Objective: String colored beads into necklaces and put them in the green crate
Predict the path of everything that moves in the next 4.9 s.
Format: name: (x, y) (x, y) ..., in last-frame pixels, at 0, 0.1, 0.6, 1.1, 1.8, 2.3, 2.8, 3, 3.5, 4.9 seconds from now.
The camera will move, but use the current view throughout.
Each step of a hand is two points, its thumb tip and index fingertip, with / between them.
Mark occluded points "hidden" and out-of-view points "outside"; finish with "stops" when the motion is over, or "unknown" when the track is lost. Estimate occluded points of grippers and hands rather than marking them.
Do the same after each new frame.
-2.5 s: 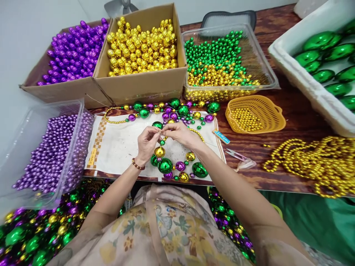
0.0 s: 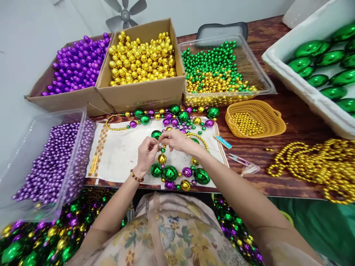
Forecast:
left hand: (159, 143)/(156, 146) (159, 143)/(156, 147) (154, 142)/(153, 145) (154, 142)/(150, 144) (154, 142)/(150, 144) (153, 142)/(149, 144) (157, 142)/(153, 145) (160, 143)/(155, 147) (160, 141)/(154, 142) (153, 137)/(149, 138)
right hand: (161, 142)/(159, 145) (161, 142)/(158, 145) (172, 132)/(171, 135) (167, 145)/(167, 145) (164, 149)/(163, 146) (163, 143)/(162, 147) (169, 140)/(173, 144) (165, 138)/(169, 143) (172, 133)/(173, 133) (165, 151)/(169, 153)

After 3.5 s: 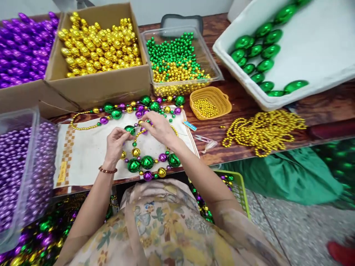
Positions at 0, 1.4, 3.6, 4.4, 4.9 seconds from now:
green, purple and gold bead necklace: (151, 154) (156, 153) (154, 151) (151, 152) (144, 164)
blue and orange lighter: (190, 126) (190, 126) (190, 126) (147, 129) (144, 151)
left hand: (132, 132)/(127, 134) (126, 129)/(123, 131) (214, 201)/(212, 196) (138, 155)/(135, 147) (121, 162)/(117, 149)
right hand: (143, 122)/(145, 123) (140, 142)/(144, 143) (194, 128)/(193, 127) (146, 133)/(143, 134) (138, 156)/(138, 155)

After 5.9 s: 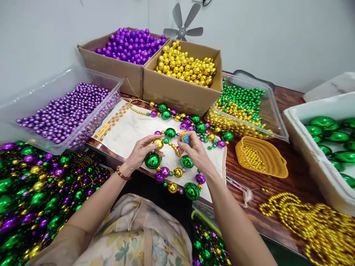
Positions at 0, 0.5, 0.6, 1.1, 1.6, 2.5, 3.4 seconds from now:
blue and orange lighter: (185, 137) (173, 136) (173, 136) hidden hidden hidden hidden
left hand: (159, 145)/(162, 137) (155, 137)/(162, 137) (154, 137)/(162, 138) (155, 135)/(162, 138) (155, 134)/(161, 138) (156, 134)/(162, 138) (171, 135)/(172, 136)
right hand: (179, 141)/(180, 138) (172, 142)/(167, 144) (172, 140)/(167, 142) (167, 130)/(176, 141) (168, 132)/(175, 139) (166, 132)/(173, 140) (217, 156)/(215, 151)

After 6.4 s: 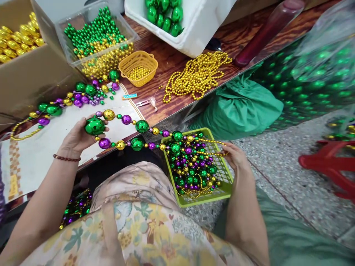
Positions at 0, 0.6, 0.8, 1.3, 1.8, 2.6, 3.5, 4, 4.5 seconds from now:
green, purple and gold bead necklace: (149, 137) (145, 140) (150, 141) (171, 151) (192, 160) hidden hidden hidden hidden
left hand: (91, 114)/(98, 116) (83, 116)/(91, 118) (90, 117)/(97, 117) (145, 134)/(149, 124) (182, 142)/(183, 136) (155, 127)/(160, 120) stops
right hand: (220, 146)/(224, 145) (220, 145)/(223, 147) (223, 146)/(223, 149) (235, 165)/(233, 169) (204, 186)/(204, 188) (192, 132)/(192, 128) (177, 145)/(179, 146) (174, 146)/(180, 142) unknown

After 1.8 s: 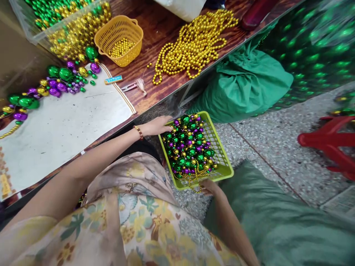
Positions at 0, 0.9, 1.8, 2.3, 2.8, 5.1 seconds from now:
long strand of small gold beads: (194, 44) (194, 44) (194, 44) (194, 44) (194, 44) (149, 61)
left hand: (175, 129)/(176, 122) (145, 115)/(150, 106) (145, 115)/(151, 105) (144, 115)/(150, 106) (145, 114)/(151, 106) (60, 93)/(70, 95)
right hand: (201, 170)/(201, 172) (189, 117)/(189, 112) (173, 132)/(176, 132) (170, 133)/(176, 129) unknown

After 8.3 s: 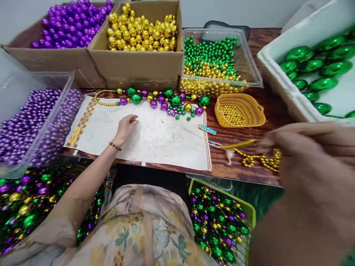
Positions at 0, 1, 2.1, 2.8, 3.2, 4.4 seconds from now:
long strand of small gold beads: hidden (292, 161) (303, 164) (297, 161) (300, 162) (303, 150)
left hand: (137, 122)/(138, 120) (168, 139)/(167, 141) (178, 144)/(170, 141) (179, 142)/(175, 138) (182, 144)/(176, 140) (178, 142)/(175, 144)

